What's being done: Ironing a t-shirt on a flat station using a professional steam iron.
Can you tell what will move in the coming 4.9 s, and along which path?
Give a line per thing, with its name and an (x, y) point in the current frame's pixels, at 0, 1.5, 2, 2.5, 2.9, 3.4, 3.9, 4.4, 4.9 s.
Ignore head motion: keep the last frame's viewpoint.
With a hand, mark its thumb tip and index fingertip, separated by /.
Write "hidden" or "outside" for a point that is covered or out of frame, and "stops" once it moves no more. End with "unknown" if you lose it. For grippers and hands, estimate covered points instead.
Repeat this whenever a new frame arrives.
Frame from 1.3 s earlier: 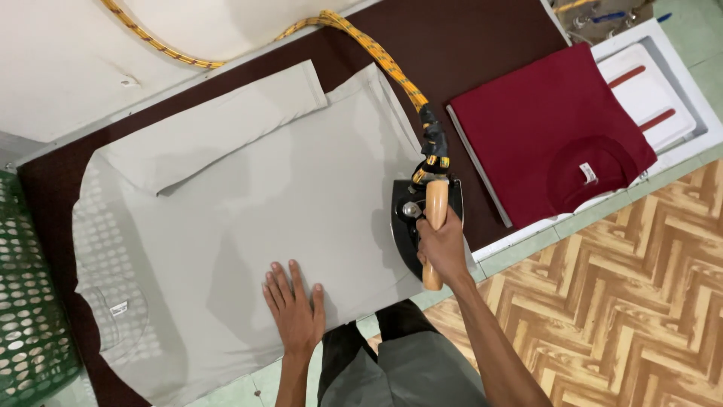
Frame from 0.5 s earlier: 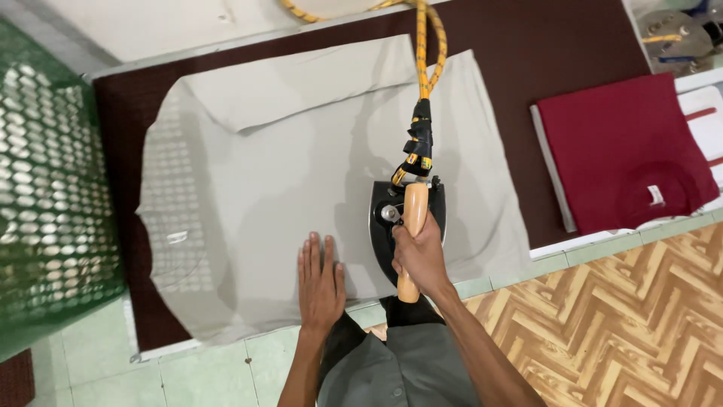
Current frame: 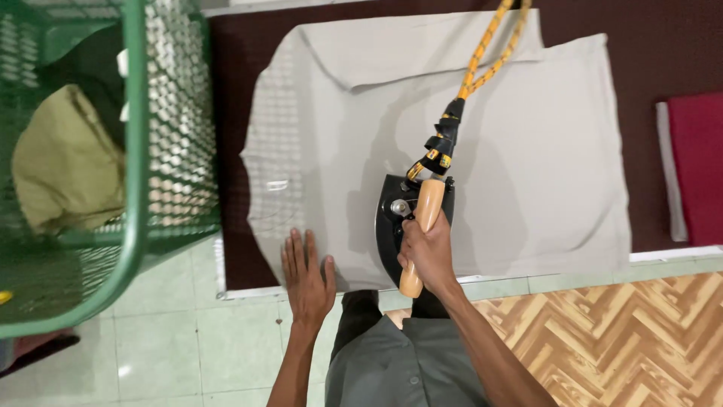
black steam iron with wooden handle: (415, 218) (252, 247) (263, 268) (292, 286) (308, 272) (342, 223) (358, 239) (374, 254) (386, 257)
left hand: (328, 259)/(307, 233) (243, 306)/(230, 277) (225, 298)/(211, 267) (252, 294)/(216, 269) (263, 287)/(233, 260) (289, 285)/(280, 257) (308, 276)/(275, 249) (330, 268)/(300, 239) (332, 265)/(305, 233)
right hand: (407, 223)/(416, 214) (243, 249)/(254, 250) (257, 274)/(265, 269) (285, 296)/(293, 291) (301, 280)/(309, 272) (329, 221)/(340, 219) (347, 242)/(357, 239) (364, 261)/(373, 255) (376, 264)/(384, 256)

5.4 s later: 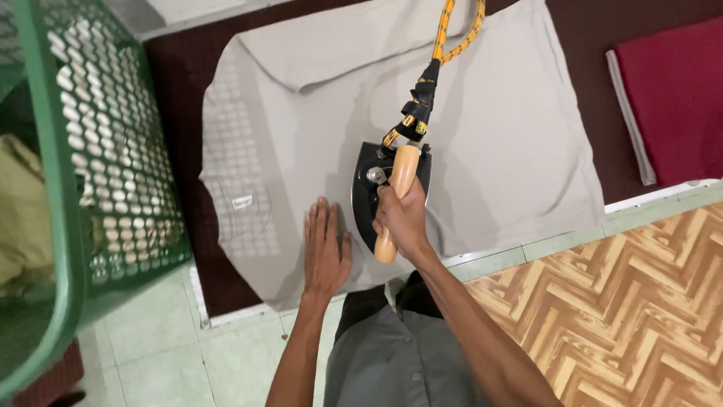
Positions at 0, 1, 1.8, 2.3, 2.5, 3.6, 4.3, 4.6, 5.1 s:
black steam iron with wooden handle: (391, 187) (445, 205) (469, 212) (500, 183) (506, 184) (535, 202) (499, 186) (522, 183) (556, 174)
left hand: (345, 236)/(332, 205) (396, 230)/(367, 200) (423, 238)/(389, 201) (440, 214)/(423, 178) (446, 209)/(428, 172) (461, 206)/(443, 178) (431, 189)/(418, 160) (436, 186)/(421, 157) (461, 184)/(431, 157)
right hand: (382, 189)/(391, 182) (437, 212)/(444, 203) (463, 218)/(468, 209) (491, 187)/(499, 182) (497, 193)/(506, 184) (532, 212)/(533, 199) (489, 201)/(493, 186) (517, 195)/(519, 179) (559, 190)/(556, 176)

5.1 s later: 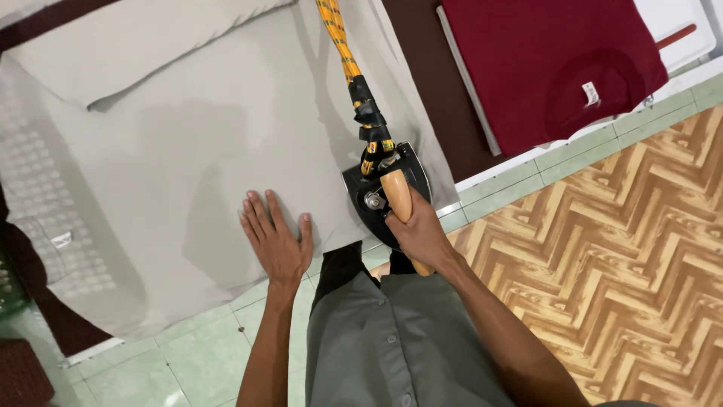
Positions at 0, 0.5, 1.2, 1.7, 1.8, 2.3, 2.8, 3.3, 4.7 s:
black steam iron with wooden handle: (389, 199) (394, 203) (352, 197) (368, 180) (379, 178) (388, 178) (350, 142) (345, 112) (321, 64)
left hand: (306, 216)/(267, 194) (313, 212)/(267, 194) (299, 213)/(271, 189) (298, 211)/(271, 184) (299, 209)/(272, 183) (298, 209)/(268, 191) (294, 193)/(265, 171) (287, 181)/(260, 156) (282, 186)/(257, 163)
right hand: (391, 217)/(390, 200) (394, 222)/(393, 204) (343, 205)/(351, 194) (360, 185)/(368, 176) (373, 185)/(380, 174) (381, 189)/(384, 175) (338, 144)/(349, 136) (332, 111)/(342, 107) (307, 66)/(319, 63)

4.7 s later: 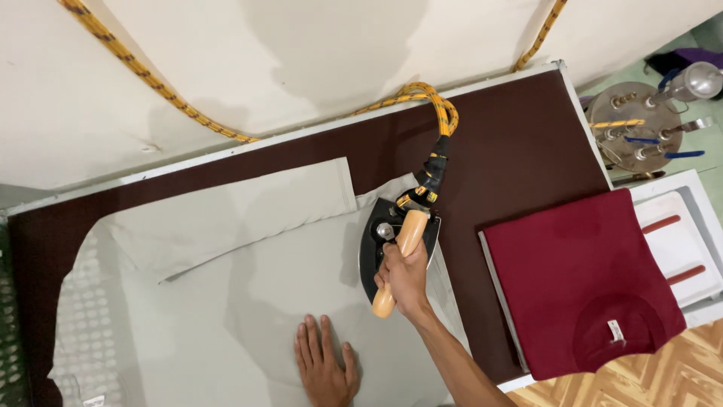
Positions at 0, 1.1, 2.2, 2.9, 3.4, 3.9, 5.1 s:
black steam iron with wooden handle: (399, 244) (417, 225) (399, 231) (419, 271) (432, 283) (441, 284) (447, 269)
left hand: (343, 343)/(322, 318) (345, 335)/(323, 309) (345, 337)/(323, 312) (354, 325)/(332, 300) stops
right hand: (387, 245)/(396, 243) (404, 225)/(415, 223) (386, 232)/(397, 228) (410, 274)/(417, 266) (425, 287)/(433, 279) (432, 290)/(439, 280) (438, 282)/(444, 266)

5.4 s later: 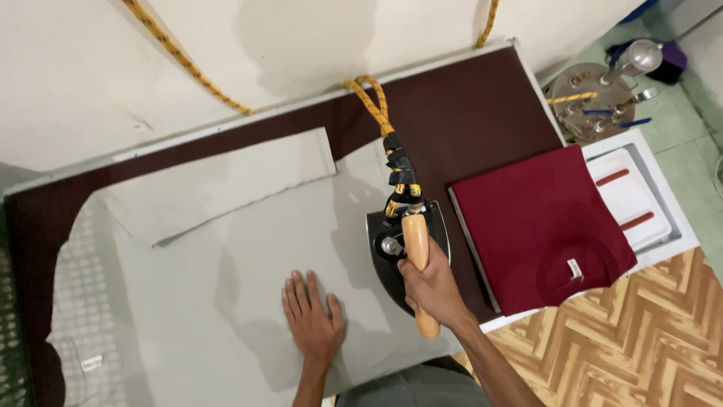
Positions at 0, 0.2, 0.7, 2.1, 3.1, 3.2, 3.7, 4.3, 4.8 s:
black steam iron with wooden handle: (408, 252) (407, 261) (403, 277) (403, 270) (379, 305) (381, 304) (411, 296) (419, 292) (402, 304)
left hand: (329, 296)/(308, 273) (329, 293)/(307, 270) (326, 288)/(304, 265) (328, 295)/(306, 270) (335, 294)/(313, 266) (336, 294)/(313, 266) (344, 300)/(320, 274) (360, 326)/(332, 303) (356, 331)/(343, 306)
right hand: (401, 264)/(406, 251) (401, 274)/(406, 262) (395, 287)/(400, 275) (395, 286)/(400, 268) (371, 313)/(378, 299) (374, 314)/(381, 301) (410, 309)/(412, 296) (420, 304)/(420, 290) (394, 313)/(399, 301)

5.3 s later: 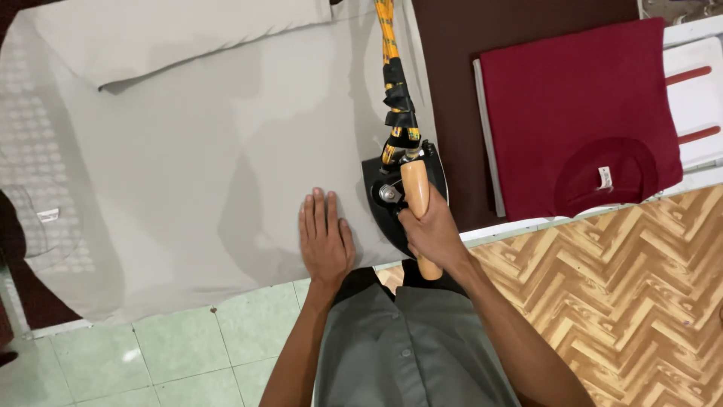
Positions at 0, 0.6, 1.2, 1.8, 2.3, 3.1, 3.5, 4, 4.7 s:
black steam iron with wooden handle: (406, 198) (391, 196) (464, 155) (542, 115) (582, 85) (616, 97) (632, 94) (682, 76) (719, 114)
left hand: (341, 221)/(329, 193) (345, 216)/(320, 189) (396, 203)/(376, 167) (421, 172)/(403, 136) (445, 152)/(433, 115) (523, 149)/(518, 118) (532, 146)/(526, 115) (533, 146)/(525, 116) (462, 168)/(454, 136)
right hand: (401, 213)/(406, 198) (381, 198)/(394, 197) (449, 169)/(460, 161) (513, 135)/(521, 129) (551, 112)/(554, 91) (586, 122)/(589, 107) (593, 120)/(595, 112) (615, 113)/(660, 72) (514, 153)/(542, 106)

